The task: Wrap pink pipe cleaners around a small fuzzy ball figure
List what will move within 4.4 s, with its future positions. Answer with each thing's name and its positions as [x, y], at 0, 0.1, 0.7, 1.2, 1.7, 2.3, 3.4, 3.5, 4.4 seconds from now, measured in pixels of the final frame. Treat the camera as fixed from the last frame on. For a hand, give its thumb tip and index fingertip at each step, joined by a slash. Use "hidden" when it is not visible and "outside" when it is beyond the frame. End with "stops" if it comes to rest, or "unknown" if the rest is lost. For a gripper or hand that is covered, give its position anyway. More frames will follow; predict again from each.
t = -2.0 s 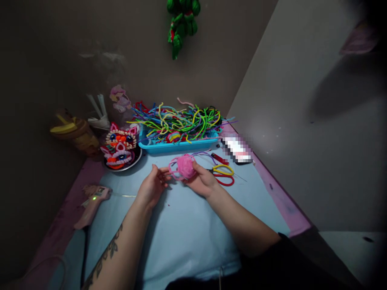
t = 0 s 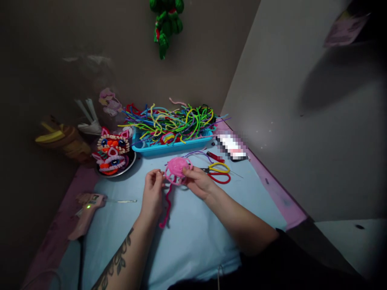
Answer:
pink pipe cleaner ball figure: [177, 171] [178, 170] [174, 174] [173, 172] [177, 170] [174, 177] [170, 173] [170, 173] [173, 177]
left hand: [163, 172]/[163, 170] [165, 173]/[160, 167] [173, 177]/[168, 165] [167, 174]/[164, 166] [166, 173]/[162, 167] [172, 179]/[169, 168] [169, 175]/[165, 168] [170, 174]/[164, 168] [171, 176]/[170, 178]
right hand: [181, 168]/[178, 166] [180, 171]/[176, 167] [178, 169]/[173, 174] [180, 170]/[182, 167] [183, 168]/[181, 171] [178, 177]/[176, 177] [174, 178]/[177, 179] [173, 177]/[177, 179] [179, 184]/[176, 187]

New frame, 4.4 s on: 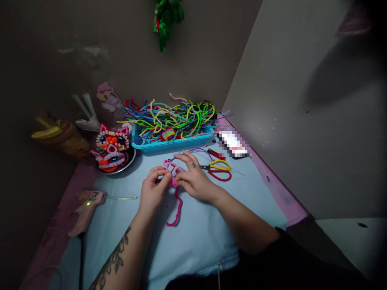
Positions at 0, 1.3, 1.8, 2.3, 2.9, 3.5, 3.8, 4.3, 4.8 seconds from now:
pink pipe cleaner ball figure: [173, 175] [175, 162] [167, 167] [168, 175] [169, 174] [171, 175] [171, 173] [170, 171] [154, 165]
left hand: [171, 173]/[170, 175] [170, 171]/[164, 163] [168, 173]/[163, 161] [161, 184]/[166, 163] [166, 176]/[167, 167] [168, 175]/[170, 167] [167, 172]/[167, 169] [165, 170]/[167, 168] [146, 166]/[147, 163]
right hand: [179, 181]/[176, 184] [181, 167]/[184, 170] [174, 174]/[176, 176] [185, 172]/[184, 162] [203, 157]/[197, 156] [183, 176]/[176, 179] [184, 183]/[173, 162] [182, 176]/[177, 176] [178, 209]/[177, 214]

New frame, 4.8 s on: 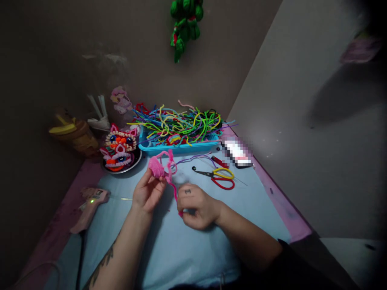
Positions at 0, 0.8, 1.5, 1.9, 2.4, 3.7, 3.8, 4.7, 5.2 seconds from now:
pink pipe cleaner ball figure: [160, 167] [173, 173] [168, 169] [175, 173] [177, 175] [179, 179] [179, 179] [177, 178] [165, 171]
left hand: [152, 168]/[154, 164] [167, 173]/[168, 169] [164, 170]/[162, 167] [171, 173]/[169, 170] [173, 174]/[174, 168] [173, 178]/[178, 173] [173, 178]/[178, 173] [179, 179]/[176, 170] [160, 173]/[157, 169]
right hand: [182, 213]/[180, 218] [181, 180]/[178, 183] [182, 183]/[185, 190] [183, 180]/[182, 174] [188, 173]/[185, 172] [183, 180]/[182, 175] [183, 178]/[183, 174] [183, 179]/[184, 180] [179, 192]/[172, 190]

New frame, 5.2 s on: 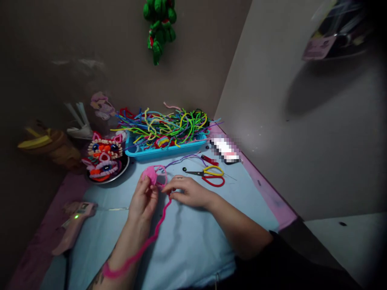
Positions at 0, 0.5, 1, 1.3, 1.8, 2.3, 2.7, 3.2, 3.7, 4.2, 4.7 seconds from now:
pink pipe cleaner ball figure: [153, 176] [154, 176] [164, 179] [164, 179] [166, 180] [166, 179] [167, 181] [164, 178] [168, 176] [167, 184] [168, 178]
left hand: [149, 178]/[146, 175] [150, 177]/[146, 173] [159, 180]/[159, 172] [162, 180]/[161, 172] [169, 182]/[164, 170] [162, 180]/[161, 170] [170, 182]/[164, 171] [163, 179]/[157, 170] [162, 179]/[161, 170] [171, 186]/[169, 178] [172, 190]/[171, 187]
right hand: [169, 196]/[161, 195] [182, 174]/[176, 177] [170, 186]/[164, 176] [169, 182]/[167, 178] [170, 179]/[174, 182] [172, 179]/[172, 176] [171, 177]/[174, 178] [173, 179]/[170, 181] [177, 177]/[174, 179] [173, 183]/[172, 183] [174, 182]/[171, 184]

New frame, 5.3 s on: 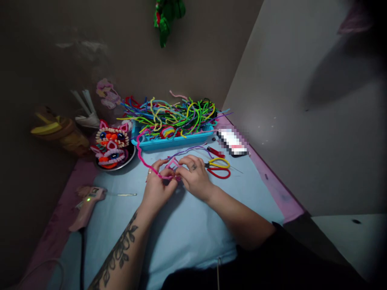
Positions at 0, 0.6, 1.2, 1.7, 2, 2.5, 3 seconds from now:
left hand: [177, 180]/[175, 177] [171, 169]/[169, 164] [176, 172]/[169, 161] [178, 174]/[171, 161] [179, 176]/[174, 163] [177, 175]/[173, 161] [177, 170]/[163, 160]
right hand: [180, 172]/[176, 174] [181, 167]/[181, 168] [179, 164]/[182, 169] [182, 165]/[182, 164] [182, 163]/[183, 163] [182, 162]/[181, 166] [182, 159]/[179, 165]

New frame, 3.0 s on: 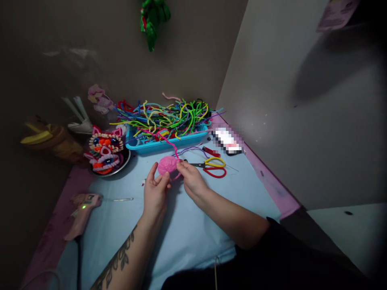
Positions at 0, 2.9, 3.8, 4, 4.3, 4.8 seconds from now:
pink pipe cleaner ball figure: [169, 167] [178, 161] [169, 165] stops
left hand: [172, 173]/[158, 163] [160, 168]/[156, 164] [169, 173]/[160, 162] [171, 174]/[166, 167] stops
right hand: [176, 161]/[174, 167] [186, 156]/[184, 159] [177, 164]/[177, 170] [177, 164]/[177, 171] [176, 165]/[176, 173] [175, 166]/[176, 175]

